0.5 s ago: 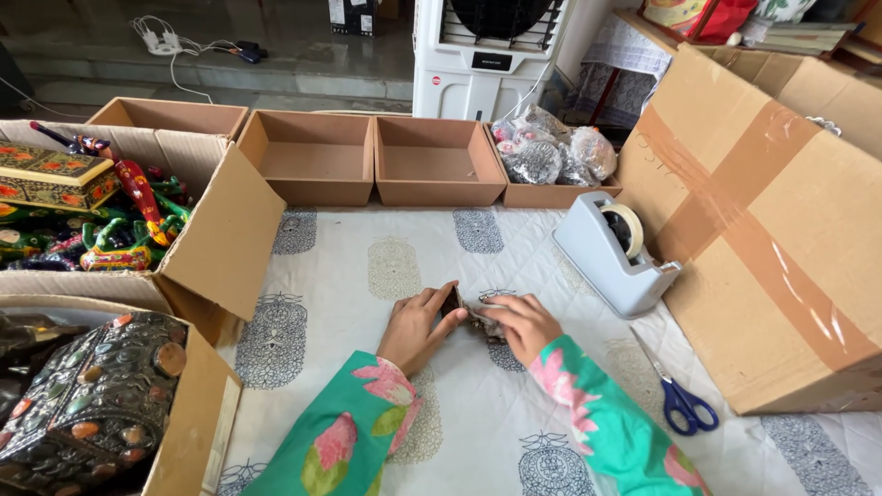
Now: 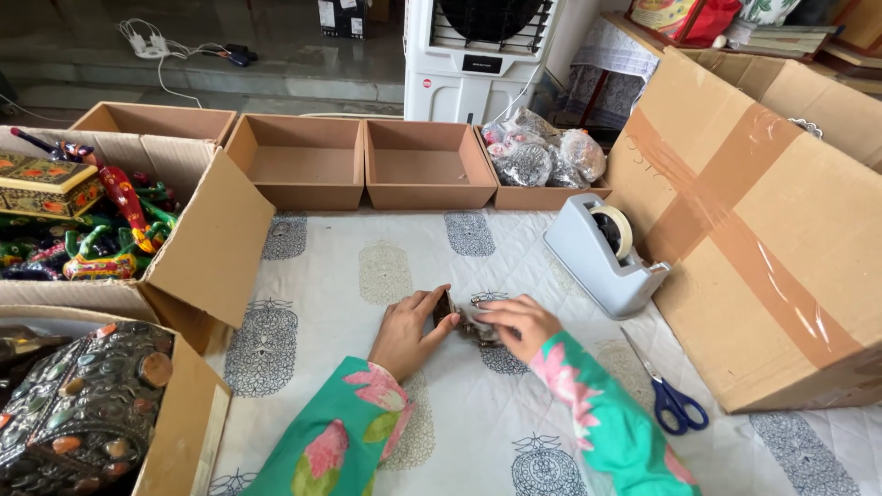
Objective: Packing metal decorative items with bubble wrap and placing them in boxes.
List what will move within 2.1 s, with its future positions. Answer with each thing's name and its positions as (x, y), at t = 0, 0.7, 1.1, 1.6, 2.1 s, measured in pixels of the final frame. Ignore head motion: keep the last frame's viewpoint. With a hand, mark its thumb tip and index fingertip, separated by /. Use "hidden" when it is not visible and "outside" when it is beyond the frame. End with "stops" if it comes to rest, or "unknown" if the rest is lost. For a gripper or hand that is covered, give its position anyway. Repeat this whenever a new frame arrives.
small metal figurine with dark base: (473, 328) (477, 325) (473, 327) (494, 317) (493, 347)
small white wiping cloth: (471, 314) (518, 310) (499, 314) (517, 301) (514, 299)
left hand: (454, 318)/(444, 288) (456, 320)/(446, 291) (455, 321)/(443, 292) (462, 349)/(473, 310) (459, 331)/(463, 302)
right hand: (502, 329)/(480, 314) (527, 323)/(514, 313) (516, 326)/(500, 317) (533, 305)/(514, 291) (526, 308)/(510, 293)

